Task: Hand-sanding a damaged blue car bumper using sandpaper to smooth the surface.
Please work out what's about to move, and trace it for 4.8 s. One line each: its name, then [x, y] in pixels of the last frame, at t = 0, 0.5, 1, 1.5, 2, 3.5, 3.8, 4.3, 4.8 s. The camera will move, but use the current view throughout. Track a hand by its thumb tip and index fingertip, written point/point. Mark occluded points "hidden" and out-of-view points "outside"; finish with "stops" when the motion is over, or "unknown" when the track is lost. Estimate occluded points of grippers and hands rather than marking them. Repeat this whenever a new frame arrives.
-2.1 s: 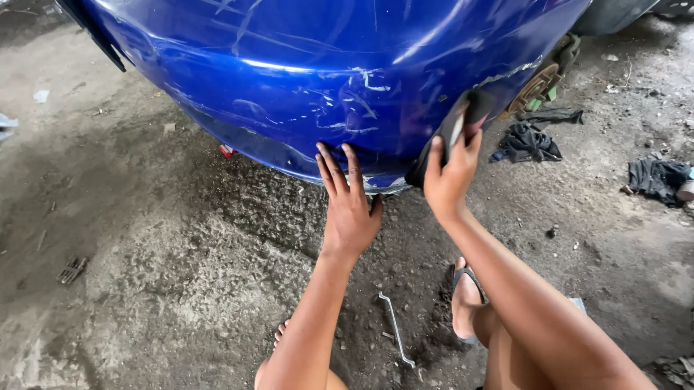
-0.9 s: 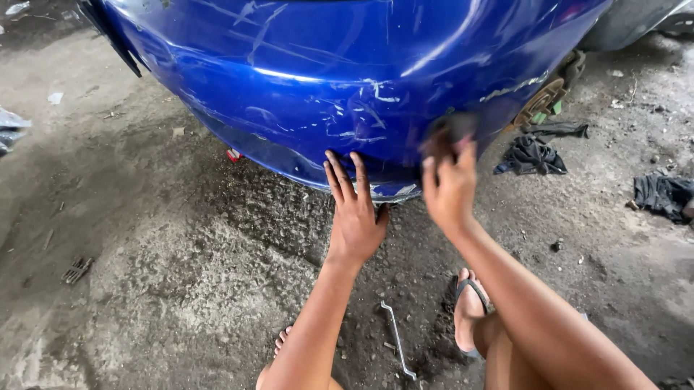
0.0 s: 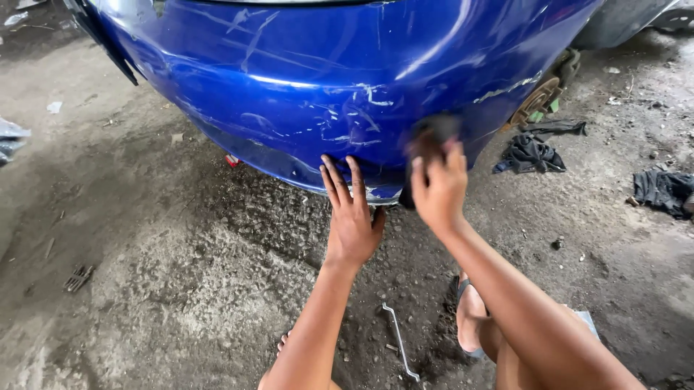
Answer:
folded dark sandpaper: [432, 141] [451, 146] [393, 161] [449, 139] [424, 148] [390, 163] [395, 164] [452, 136] [403, 158]
right hand: [419, 158]/[424, 149] [434, 155]/[449, 137] [397, 177]/[388, 157] [431, 147]/[451, 133] [409, 171]/[413, 162] [394, 180]/[383, 159] [398, 184]/[391, 162] [434, 144]/[452, 126] [398, 180]/[395, 162]

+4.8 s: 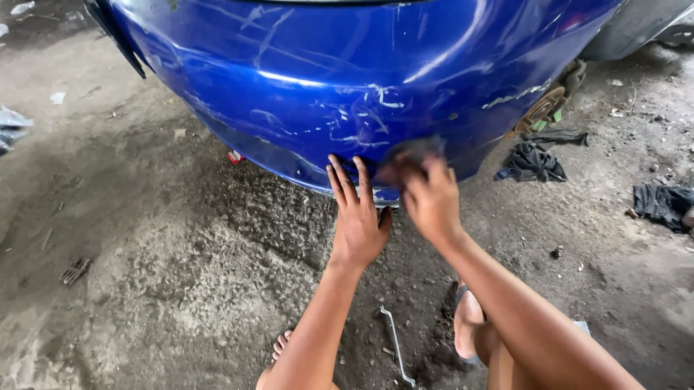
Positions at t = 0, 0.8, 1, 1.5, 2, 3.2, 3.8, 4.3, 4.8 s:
folded dark sandpaper: [410, 161] [400, 161] [442, 148] [413, 156] [416, 155] [321, 151] [291, 122] [335, 150] [309, 120]
left hand: [388, 210]/[357, 157] [389, 212]/[358, 158] [388, 210]/[359, 157] [390, 211]/[359, 158] [395, 202]/[381, 174] [350, 166]/[324, 133] [314, 140]/[286, 107] [361, 166]/[339, 132] [338, 141]/[312, 103]
right hand: [403, 183]/[402, 165] [402, 180]/[396, 159] [424, 166]/[433, 155] [410, 178]/[407, 152] [411, 174]/[412, 147] [390, 175]/[420, 128] [391, 179]/[422, 129] [389, 179]/[421, 130] [394, 161]/[456, 112]

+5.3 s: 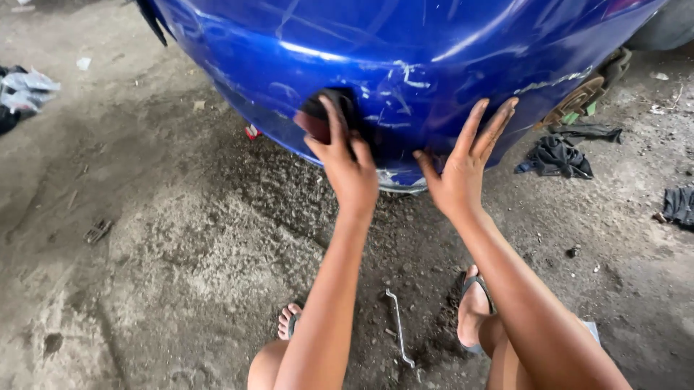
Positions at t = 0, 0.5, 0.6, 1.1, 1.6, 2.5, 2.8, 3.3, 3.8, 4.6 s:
folded dark sandpaper: [327, 115] [351, 155] [339, 153] [305, 108] [342, 135] [316, 96] [322, 95] [359, 122] [351, 99] [337, 94]
left hand: [353, 135]/[325, 101] [380, 172]/[353, 139] [366, 167]/[335, 134] [334, 127]/[303, 93] [369, 153]/[342, 110] [341, 119]/[313, 74] [349, 117]/[318, 69] [385, 149]/[365, 102] [370, 132]/[357, 79] [361, 124]/[340, 76]
right hand: [418, 149]/[483, 99] [409, 148]/[472, 108] [408, 146]/[473, 107] [411, 150]/[473, 105] [406, 147]/[473, 105] [400, 146]/[487, 93] [399, 149]/[485, 96] stops

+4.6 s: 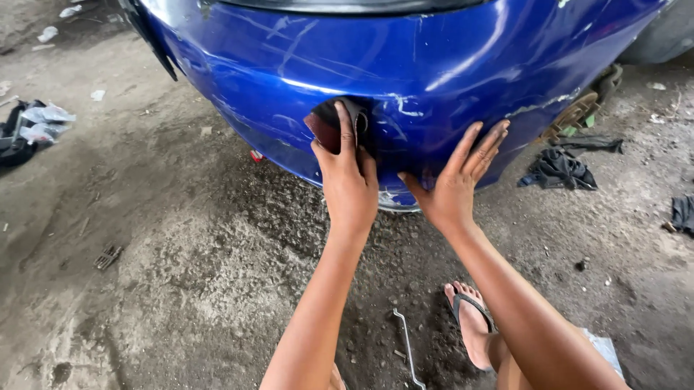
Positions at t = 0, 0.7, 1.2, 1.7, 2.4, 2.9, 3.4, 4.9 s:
folded dark sandpaper: [335, 124] [346, 142] [367, 156] [369, 165] [368, 188] [388, 201] [378, 195] [358, 191]
left hand: [359, 150]/[338, 107] [368, 169]/[344, 121] [387, 179]/[369, 135] [389, 187]/[372, 146] [386, 190]/[348, 167] [392, 202]/[388, 186] [390, 193]/[365, 178] [367, 196]/[345, 176]

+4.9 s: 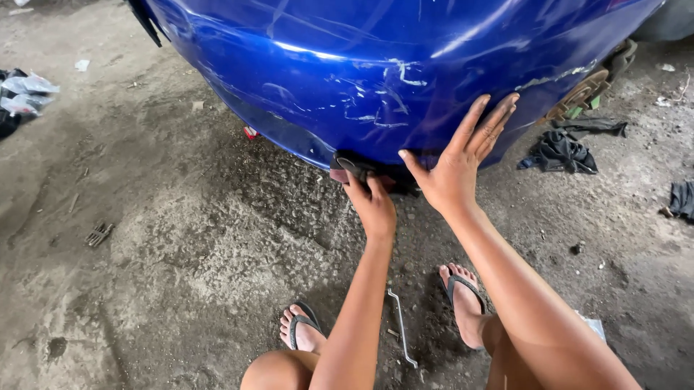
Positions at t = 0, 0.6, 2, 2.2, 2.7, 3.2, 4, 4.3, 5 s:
folded dark sandpaper: [356, 170] [377, 174] [366, 179] [357, 171] [361, 178] [358, 138] [366, 82] [377, 103] [378, 111]
left hand: [365, 176]/[342, 154] [393, 181]/[369, 157] [371, 184]/[359, 163] [367, 178]/[341, 154] [368, 187]/[354, 166] [385, 158]/[352, 114] [382, 118]/[368, 59] [389, 138]/[375, 81] [392, 146]/[377, 92]
right hand: [401, 144]/[486, 93] [400, 146]/[484, 95] [400, 146]/[484, 95] [399, 145]/[484, 95] [399, 145]/[484, 94] [402, 151]/[485, 95] [411, 152]/[492, 91] [411, 152]/[492, 93] [407, 157]/[490, 94]

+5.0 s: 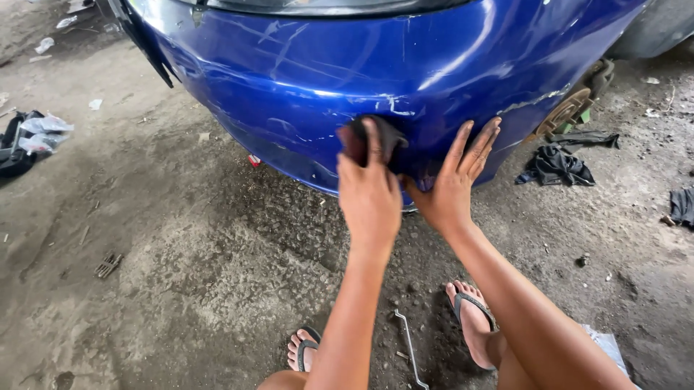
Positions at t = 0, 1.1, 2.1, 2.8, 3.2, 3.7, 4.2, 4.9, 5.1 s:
folded dark sandpaper: [370, 140] [398, 157] [323, 141] [367, 146] [345, 144] [328, 144] [393, 154] [340, 150] [407, 161]
left hand: [384, 170]/[367, 123] [410, 189]/[397, 141] [353, 170]/[317, 123] [386, 176]/[364, 128] [369, 175]/[338, 124] [358, 172]/[322, 128] [408, 185]/[391, 135] [373, 179]/[332, 129] [422, 188]/[403, 136]
right hand: [400, 179]/[470, 120] [403, 175]/[470, 121] [400, 177]/[471, 121] [402, 179]/[469, 121] [402, 176]/[471, 122] [399, 174]/[468, 121] [409, 182]/[470, 123] [400, 177]/[468, 121] [431, 170]/[473, 124]

